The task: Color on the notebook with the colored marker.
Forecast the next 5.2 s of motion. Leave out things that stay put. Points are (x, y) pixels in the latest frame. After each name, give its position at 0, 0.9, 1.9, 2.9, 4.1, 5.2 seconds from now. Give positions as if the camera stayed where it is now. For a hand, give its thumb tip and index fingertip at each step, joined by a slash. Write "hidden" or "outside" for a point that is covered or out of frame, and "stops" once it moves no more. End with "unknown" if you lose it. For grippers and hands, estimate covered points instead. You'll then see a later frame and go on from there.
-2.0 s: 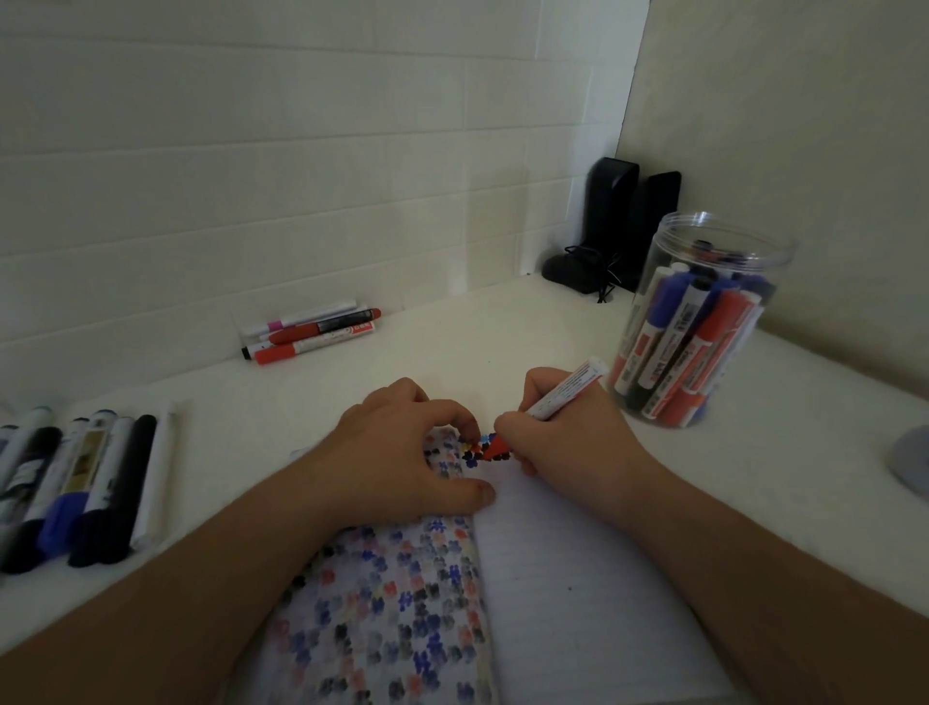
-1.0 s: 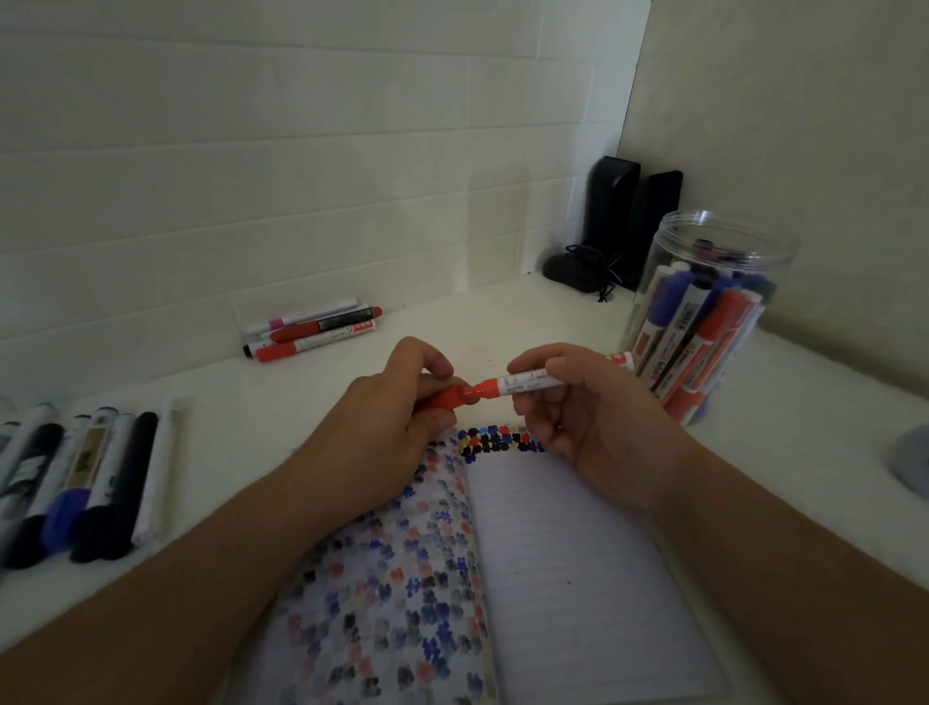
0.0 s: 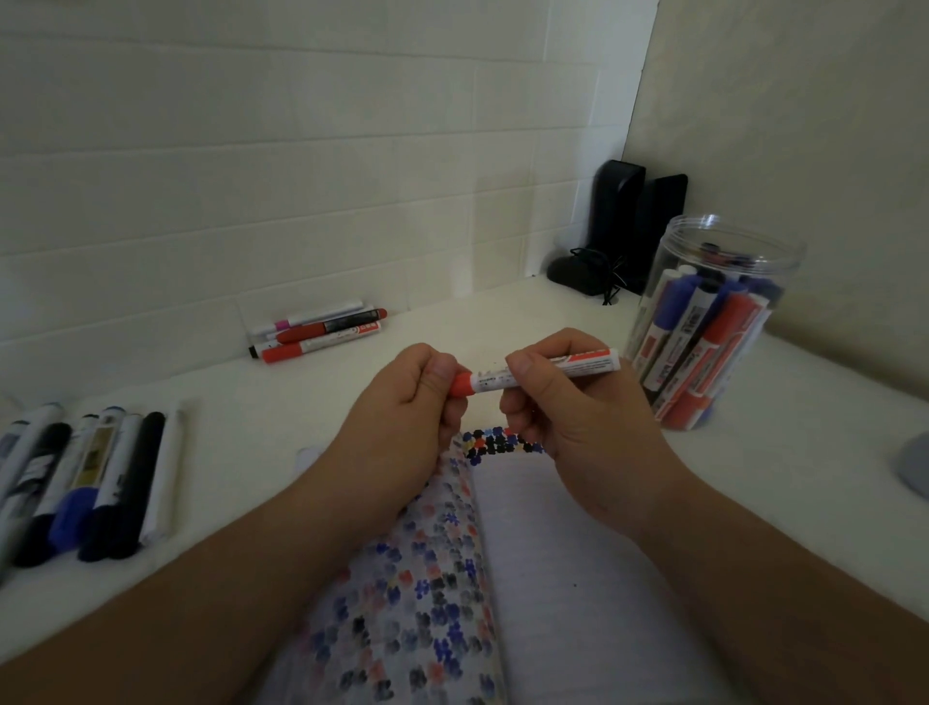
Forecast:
white marker with red cap: (523, 375) (332, 375) hidden (184, 477) stops
black marker with red cap: (331, 326) (331, 326) (348, 321) (565, 388) (537, 417) (540, 418)
left hand: (445, 354)/(466, 392) (350, 388)/(372, 345) (329, 335)/(325, 302) (532, 411)/(550, 382) (494, 482)/(491, 440) (495, 481)/(495, 436)
right hand: (524, 359)/(510, 374) (424, 482)/(406, 442) (403, 531)/(386, 478) (519, 351)/(485, 366) (496, 436)/(523, 443) (495, 438)/(520, 445)

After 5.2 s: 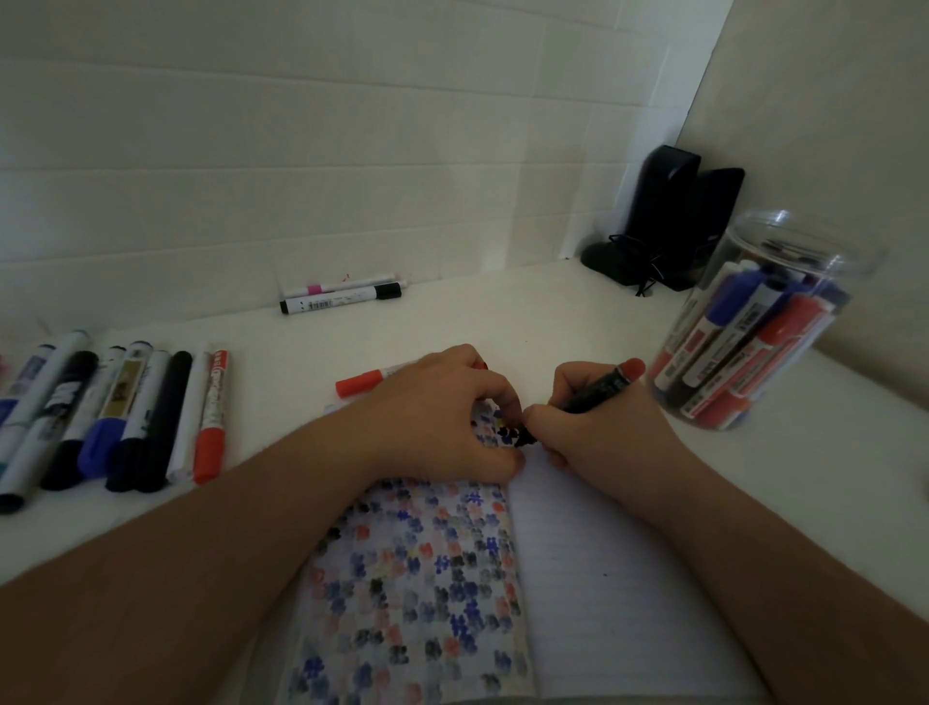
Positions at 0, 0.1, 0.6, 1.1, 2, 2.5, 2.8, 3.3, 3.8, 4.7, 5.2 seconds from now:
black marker with red cap: (585, 400) (594, 393) (606, 385) (589, 361) (572, 355) (545, 329) (350, 323) hidden hidden (186, 406) (186, 406)
white marker with red cap: (383, 375) (383, 375) (383, 375) (383, 375) (383, 375) (383, 375) (383, 375) (383, 375) (383, 375) (586, 370) (607, 386)
left hand: (526, 459)/(527, 414) (525, 459)/(526, 415) (514, 425)/(526, 410) (492, 369)/(508, 360) (512, 355)/(522, 348) (504, 339)/(519, 338) (352, 336)/(381, 305) (252, 398)/(249, 380) (377, 351)/(356, 340) (572, 392)/(577, 351) (531, 464)/(522, 419)
right hand: (529, 416)/(556, 425) (537, 409)/(562, 419) (541, 401)/(569, 412) (595, 347)/(572, 355) (568, 349)/(554, 351) (527, 347)/(553, 297) (459, 456)/(432, 383) (442, 491)/(411, 442) (447, 487)/(420, 450) (566, 329)/(527, 355) (539, 404)/(558, 408)

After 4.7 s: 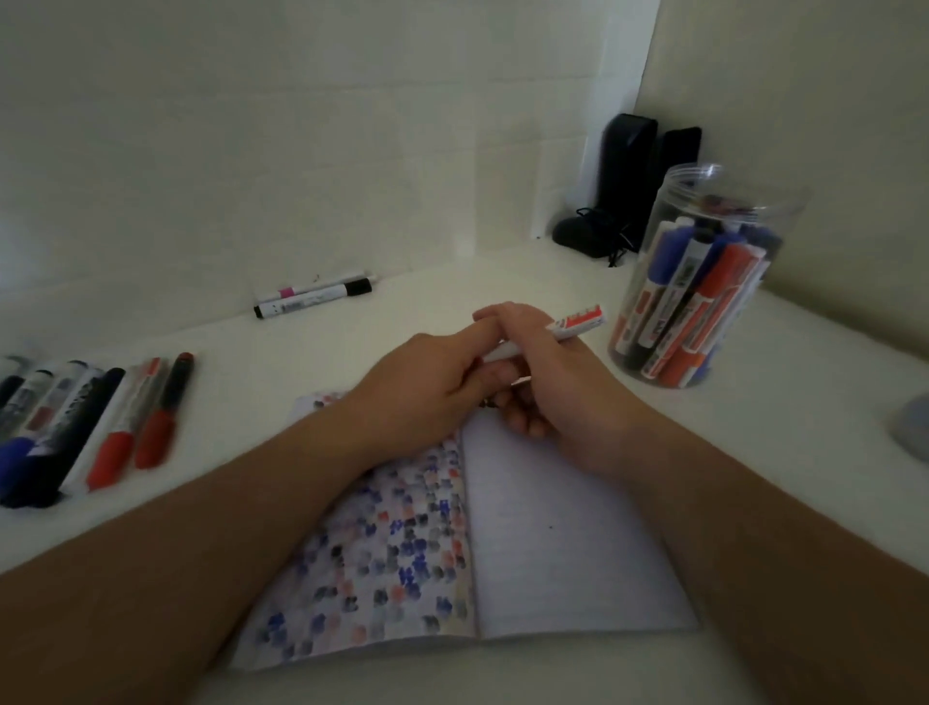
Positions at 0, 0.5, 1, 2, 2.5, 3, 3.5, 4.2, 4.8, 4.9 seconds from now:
white marker with red cap: (534, 340) (552, 353) (543, 361) (545, 360) (543, 360) (576, 325) (549, 329) (537, 323) (522, 329) (516, 339)
left hand: (515, 361)/(522, 322) (485, 433)/(479, 393) (484, 435)/(479, 394) (485, 435)/(480, 395) (484, 438)/(482, 397) (448, 365)/(462, 323) (468, 370)/(446, 333) (479, 369)/(474, 336) (489, 416)/(480, 398) (491, 421)/(487, 397)
right hand: (505, 302)/(475, 331) (492, 377)/(507, 378) (493, 380)/(522, 387) (497, 381)/(524, 386) (498, 381)/(526, 386) (511, 328)/(542, 336) (537, 331)/(515, 331) (550, 288)/(536, 327) (508, 297)/(515, 338) (494, 316)/(502, 342)

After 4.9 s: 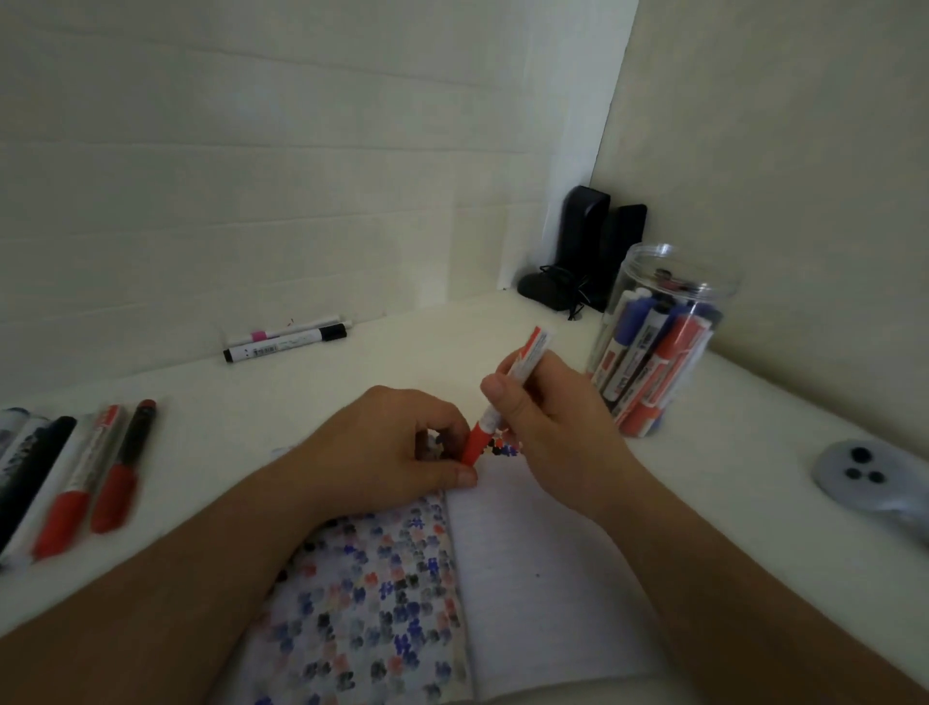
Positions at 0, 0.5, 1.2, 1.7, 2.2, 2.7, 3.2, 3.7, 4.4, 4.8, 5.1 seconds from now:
white marker with red cap: (505, 395) (705, 181) (676, 237) (622, 314) (622, 322) (619, 327) (618, 344) stops
white marker with black cap: (285, 343) (285, 343) (285, 343) (285, 343) (285, 343) (285, 343) (285, 343) (285, 343) (297, 355) (389, 329) (472, 420)
left hand: (478, 473)/(472, 448) (474, 463)/(482, 446) (474, 462)/(479, 451) (474, 463)/(480, 449) (473, 463)/(479, 451) (472, 463)/(478, 452) (470, 465)/(479, 450) (412, 394)/(421, 385) (294, 356)/(285, 346) (383, 323)/(390, 306) (441, 371)/(437, 381)
right hand: (486, 374)/(491, 398) (713, 199)/(710, 190) (686, 194)/(711, 164) (642, 256)/(643, 263) (644, 259)/(655, 259) (642, 265)/(654, 261) (629, 277)/(649, 244) (444, 393)/(435, 363) (419, 436)/(411, 436) (438, 405)/(433, 321) (435, 419)/(446, 403)

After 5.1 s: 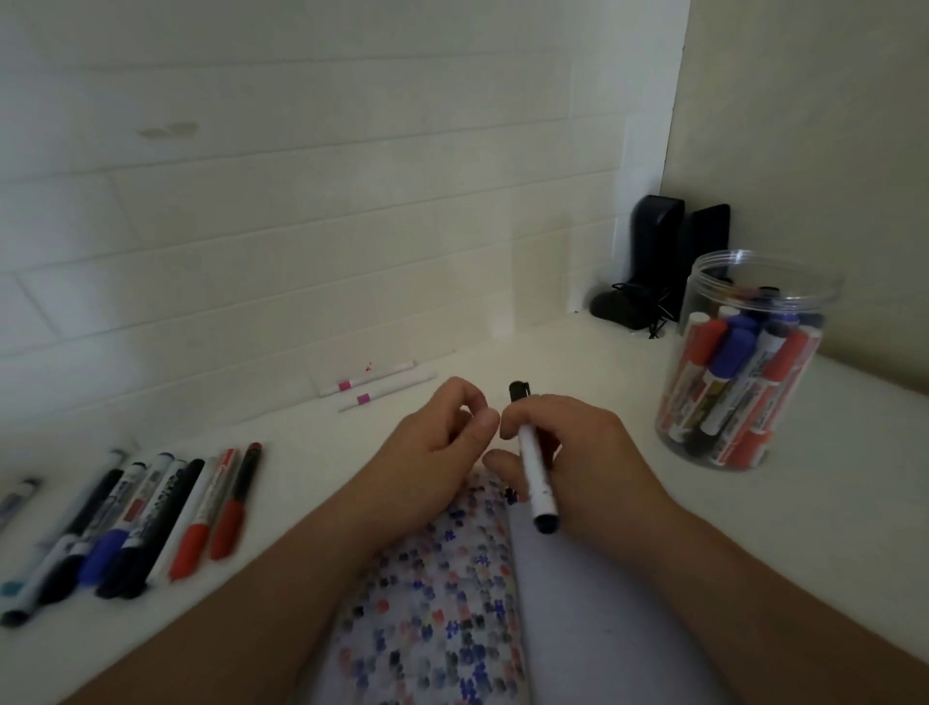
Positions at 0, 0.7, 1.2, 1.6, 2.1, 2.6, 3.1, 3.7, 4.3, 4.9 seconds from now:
white marker with black cap: (533, 458) (569, 427) (570, 434) (610, 416) (583, 445) (587, 442) (578, 450) (580, 445) (583, 445) (601, 428)
left hand: (493, 410)/(493, 419) (542, 444)/(558, 428) (557, 458)/(563, 429) (534, 534)/(525, 473) (534, 535)/(526, 474) (533, 525)/(524, 477) stops
right hand: (492, 458)/(502, 442) (528, 397)/(496, 389) (535, 393)/(496, 377) (540, 422)/(564, 442) (537, 466)/(566, 476) (531, 454)/(565, 466) (546, 467)/(573, 474) (547, 465)/(576, 468) (548, 467)/(573, 469) (549, 438)/(577, 447)

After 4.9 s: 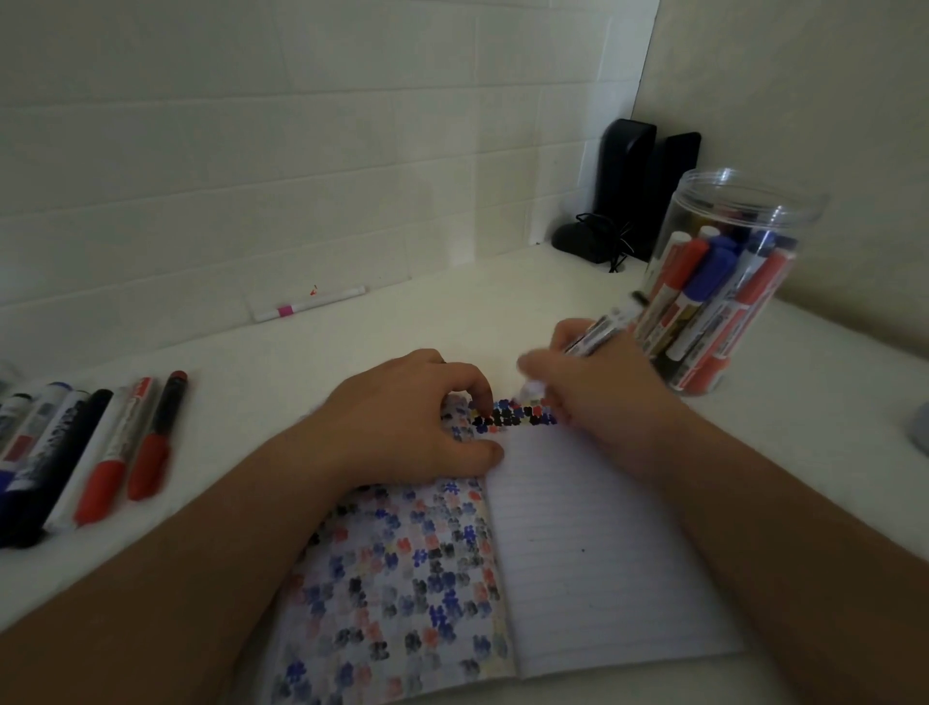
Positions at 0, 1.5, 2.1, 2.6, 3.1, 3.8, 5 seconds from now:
white marker with black cap: (584, 346) (571, 361) (581, 369) (610, 356) (663, 296) (599, 321) (461, 376)
left hand: (507, 450)/(495, 404) (492, 416)/(492, 404) (485, 400)/(490, 400) (486, 403)/(489, 401) (487, 400)/(492, 395) (507, 373)/(510, 348) (415, 332)/(423, 335)
right hand: (520, 362)/(551, 370) (533, 372)/(547, 381) (548, 383)/(572, 389) (574, 373)/(607, 372) (619, 296)/(645, 306) (556, 317)/(579, 329) (445, 381)/(429, 359)

